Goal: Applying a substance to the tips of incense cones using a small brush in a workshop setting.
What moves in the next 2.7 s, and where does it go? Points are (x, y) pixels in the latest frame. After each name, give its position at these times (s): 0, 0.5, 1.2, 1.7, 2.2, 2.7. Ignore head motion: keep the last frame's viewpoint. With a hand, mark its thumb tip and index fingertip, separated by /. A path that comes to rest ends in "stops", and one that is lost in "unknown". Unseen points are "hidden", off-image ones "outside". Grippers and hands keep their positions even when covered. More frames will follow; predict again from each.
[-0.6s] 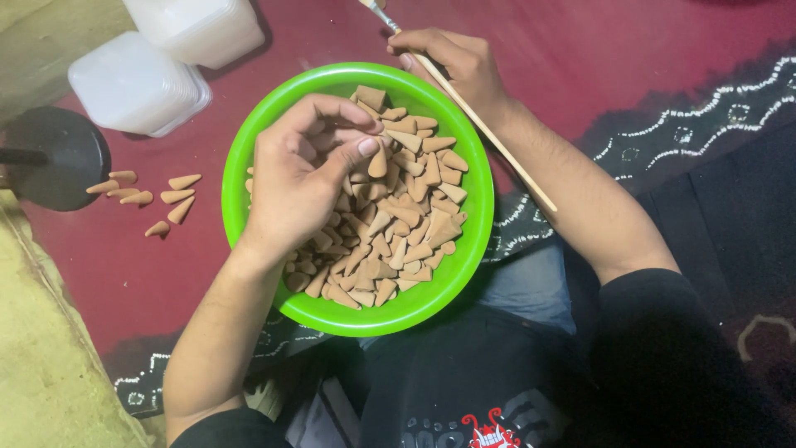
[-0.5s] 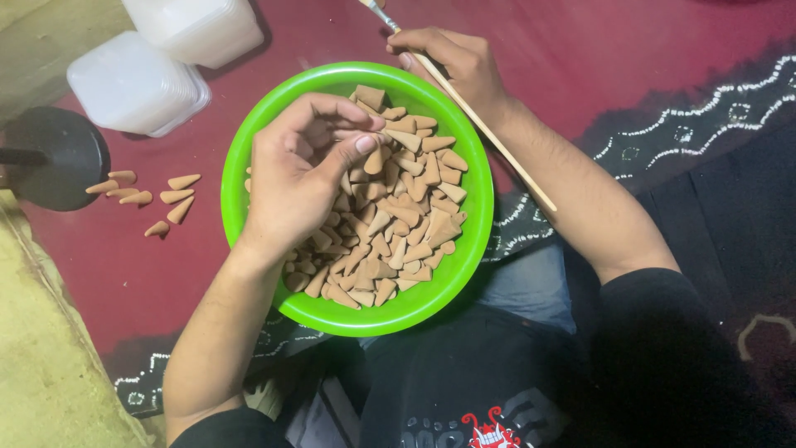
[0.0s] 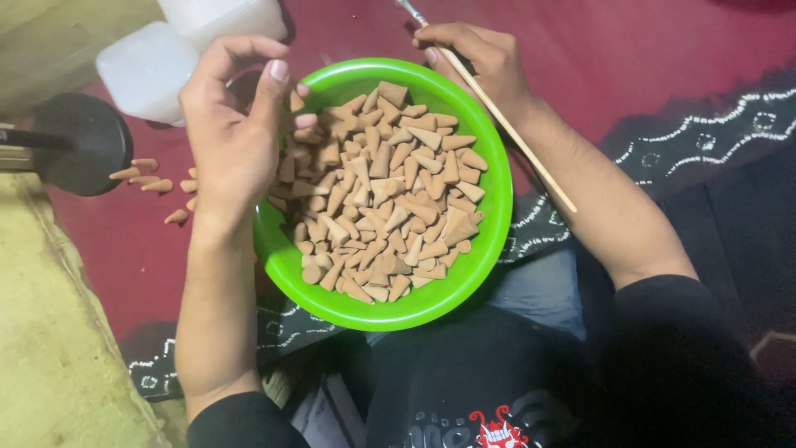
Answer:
wooden-handled paintbrush: (490, 107) (514, 104) (615, 62) (580, 78) (573, 81) (533, 105)
tan incense cone: (295, 98) (307, 59) hidden hidden (338, 155) (340, 118)
left hand: (285, 59)/(286, 55) (320, 61)/(301, 43) (328, 79)/(321, 70) (343, 139)/(335, 140) (336, 163)/(340, 174) (346, 126)/(337, 118)
right hand: (427, 50)/(420, 37) (419, 48)/(418, 34) (541, 26)/(521, 28) (509, 46)/(495, 53) (497, 50)/(490, 62) (458, 96)/(467, 79)

